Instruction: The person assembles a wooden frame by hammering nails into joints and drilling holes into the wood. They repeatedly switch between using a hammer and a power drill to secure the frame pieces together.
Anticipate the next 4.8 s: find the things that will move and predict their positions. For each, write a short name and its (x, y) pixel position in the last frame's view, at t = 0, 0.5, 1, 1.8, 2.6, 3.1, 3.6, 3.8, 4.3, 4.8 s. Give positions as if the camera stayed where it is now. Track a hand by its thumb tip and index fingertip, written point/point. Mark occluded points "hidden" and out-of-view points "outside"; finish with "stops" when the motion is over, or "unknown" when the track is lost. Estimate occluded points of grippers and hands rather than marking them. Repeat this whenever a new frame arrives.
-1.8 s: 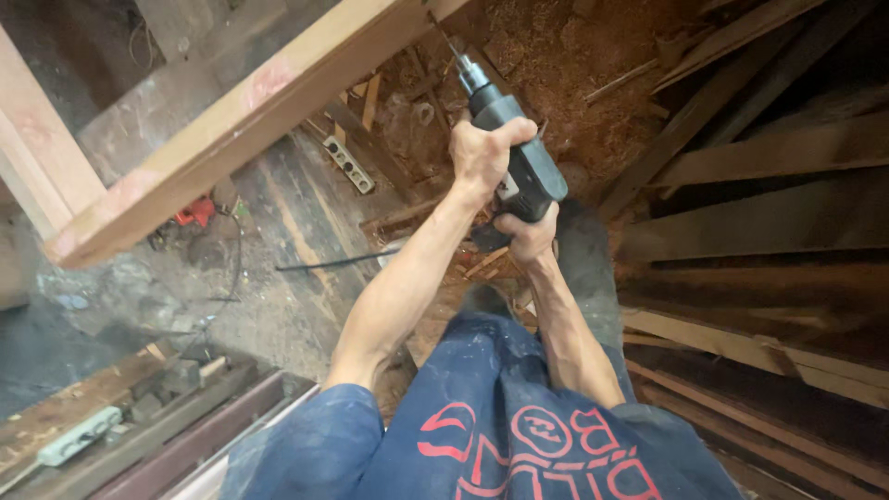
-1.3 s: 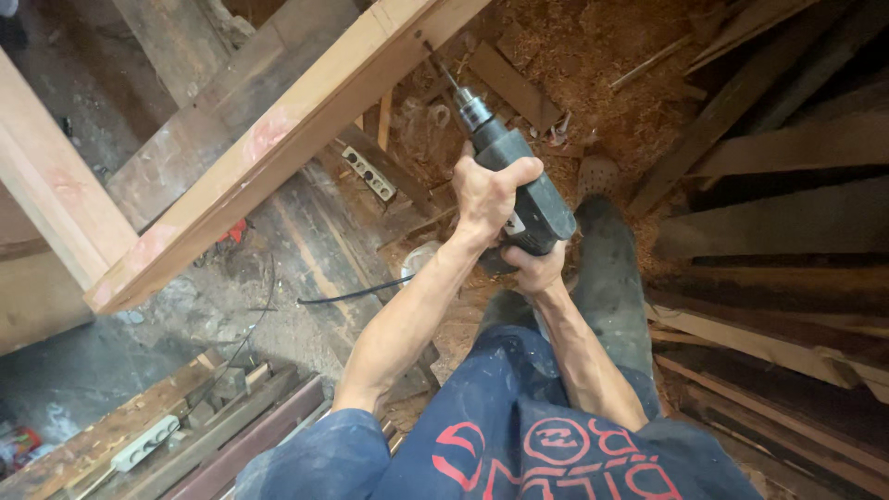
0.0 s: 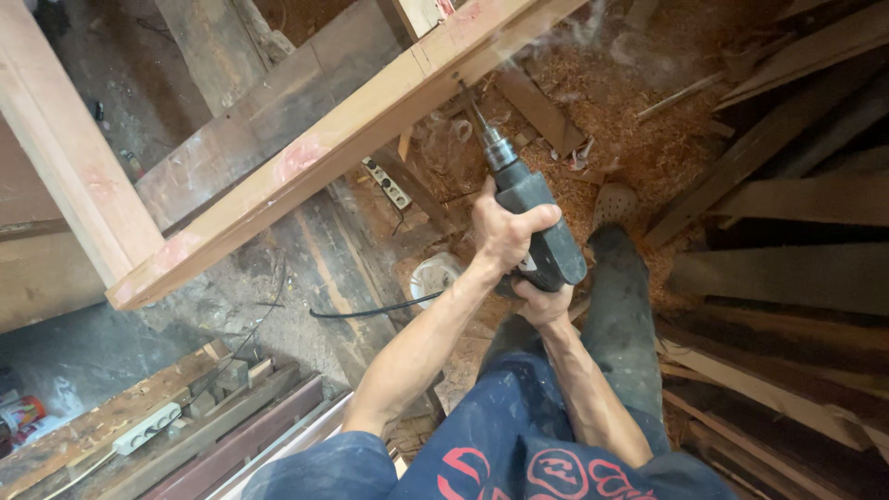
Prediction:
left hand: (553, 207)/(528, 181) (563, 197)/(533, 181) (569, 194)/(527, 182) (547, 210)/(532, 184) (553, 201)/(533, 177) (553, 198)/(534, 177) (548, 200)/(532, 177) (546, 199)/(529, 174) stops
right hand: (518, 281)/(527, 252) (530, 288)/(538, 249) (536, 297)/(533, 253) (519, 285)/(526, 255) (520, 286)/(525, 256) (521, 285)/(525, 254) (517, 284)/(529, 250) stops

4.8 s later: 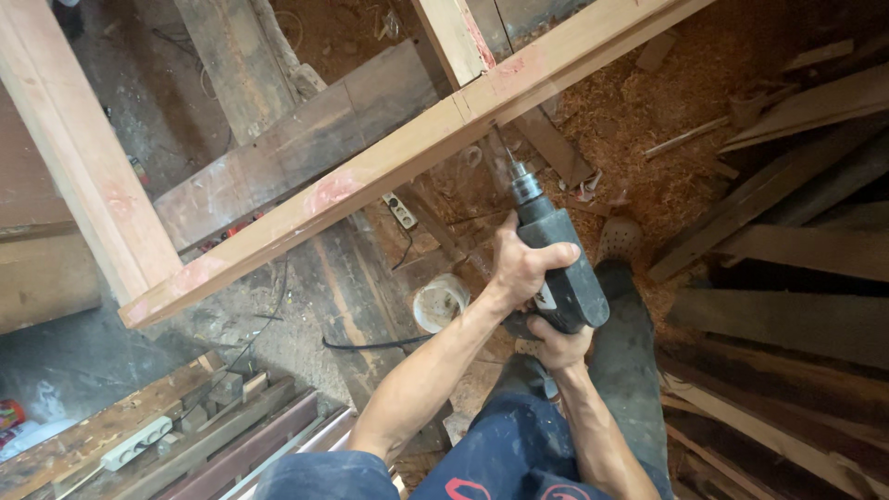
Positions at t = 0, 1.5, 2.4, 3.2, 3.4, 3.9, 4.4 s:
dark corded power drill: (554, 257) (544, 253) (556, 256) (564, 237) (582, 276) outside outside
left hand: (572, 247)/(553, 221) (544, 252)/(555, 207) (561, 247)/(555, 210) (571, 227)/(563, 203) (588, 273)/(572, 239) outside outside
right hand: (532, 321)/(542, 292) (534, 302)/(561, 265) (535, 309)/(558, 277) (551, 300)/(569, 262) (561, 340)/(578, 304) outside outside

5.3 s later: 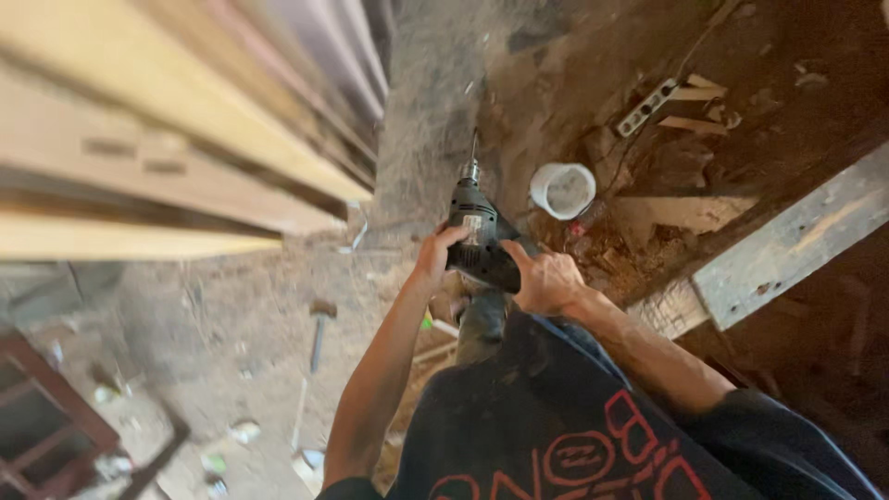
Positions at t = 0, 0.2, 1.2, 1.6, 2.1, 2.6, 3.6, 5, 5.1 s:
dark corded power drill: (475, 233) (483, 154) (477, 86) (479, 106) stops
white plastic bucket: (563, 190) (563, 190) (563, 190) (563, 190) (563, 190) (562, 195) (523, 215) outside outside
left hand: (462, 226)/(471, 218) (452, 175)/(456, 177) (461, 101)/(456, 105) (485, 133)/(481, 135) (505, 198)/(503, 199) (479, 162)/(480, 161) (472, 187)/(466, 186) outside outside
right hand: (516, 295)/(509, 239) (514, 206)/(510, 159) (459, 114)/(463, 98) (484, 197)/(493, 204) (492, 218)/(503, 225) (532, 206)/(534, 212) (505, 226)/(510, 228) outside outside

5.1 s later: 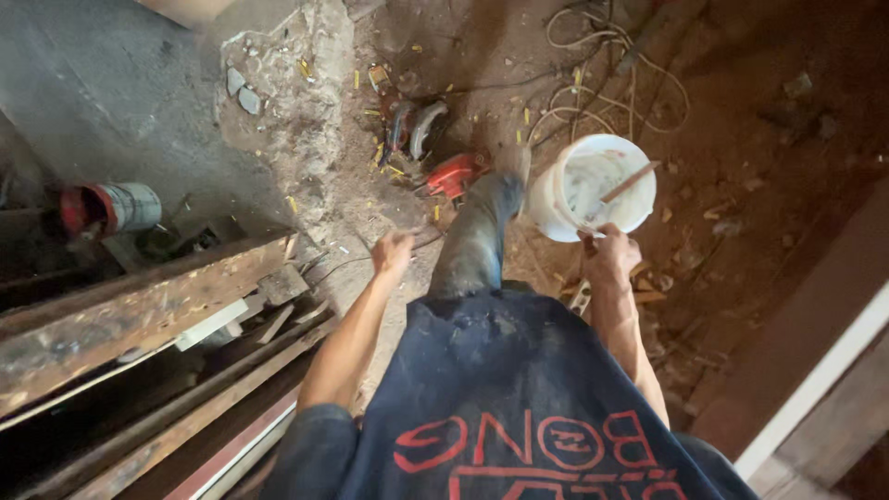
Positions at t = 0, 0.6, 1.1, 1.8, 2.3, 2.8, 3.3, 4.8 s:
white plastic bucket: (594, 189) outside outside stops
left hand: (412, 233)/(407, 233) (501, 13)/(496, 19) (487, 21)/(486, 27) (521, 120)/(533, 124) (545, 205)/(556, 191) (512, 360)/(513, 331) outside/(491, 492) outside/(498, 497)
right hand: (604, 225)/(606, 229) (574, 4)/(581, 4) outside (510, 52)/(514, 52) (438, 16)/(442, 10) (424, 269)/(420, 268) (410, 423)/(410, 420) (478, 487)/(483, 491)

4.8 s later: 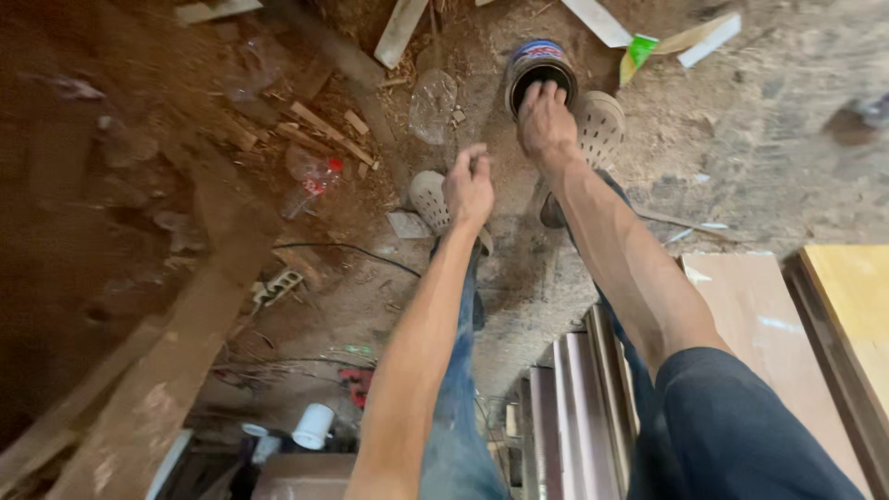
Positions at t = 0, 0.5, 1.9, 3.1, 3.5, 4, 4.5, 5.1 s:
hatchet with wooden handle: (340, 49) (340, 49) (340, 49) (340, 49) (330, 113) hidden hidden outside
small bunch of nails: hidden hidden hidden (326, 163) (424, 245) outside outside outside
open blue tin can: (540, 76) (543, 78) (567, 73) (571, 81) (571, 81) (571, 81) hidden hidden
left hand: (484, 154)/(481, 144) (521, 113)/(508, 96) (544, 96)/(538, 84) (335, 163)/(344, 156) (429, 244)/(440, 239) outside outside outside
right hand: (534, 123)/(542, 84) (528, 100)/(539, 82) (573, 84)/(572, 87) (370, 84)/(385, 77) (423, 156)/(421, 150) outside outside outside

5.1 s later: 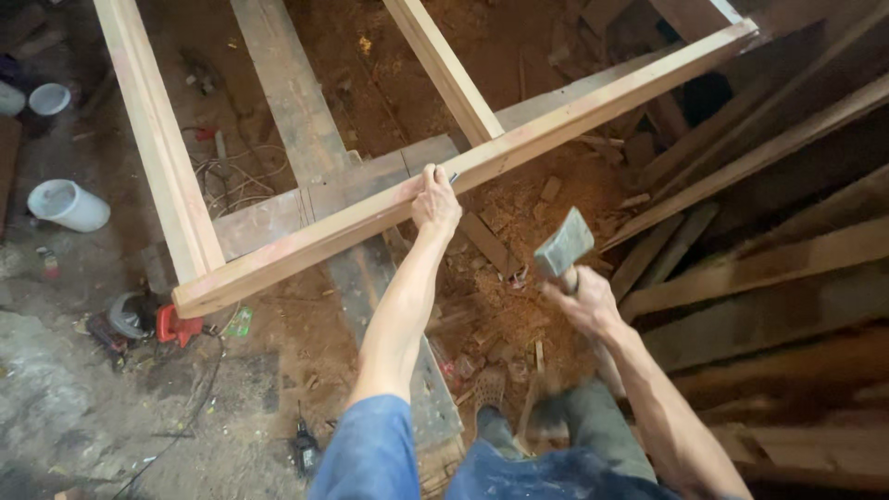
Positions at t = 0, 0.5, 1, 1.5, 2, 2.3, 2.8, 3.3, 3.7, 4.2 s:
wooden frame: (465, 167) (486, 162) (494, 188) (493, 184) (494, 211) (492, 208) (492, 211) stops
hatchet with wooden handle: (576, 285) (543, 118) (547, 144) (553, 149) (548, 173) (582, 201) (592, 313) (481, 250) (577, 312) (473, 242)
small bunch of nails: (451, 178) (450, 174) (451, 186) (453, 200) (455, 214) (455, 217) (474, 187) (459, 188) (497, 148) hidden
left hand: (446, 198)/(437, 169) (442, 193)/(433, 177) (449, 218)/(433, 188) (459, 221)/(445, 189) (453, 245)/(443, 222) (462, 238)/(448, 218) (475, 189)/(467, 190) (467, 188)/(461, 198) (498, 153)/(490, 158) (519, 152)/(510, 152)
right hand: (547, 292)/(567, 282) (530, 144)/(545, 123) (533, 161)/(546, 141) (534, 163)/(545, 145) (530, 192)/(548, 181) (556, 196)/(563, 194) (611, 272)/(599, 281) (516, 228)/(513, 233) (588, 281)/(589, 285) (506, 231)/(504, 236)

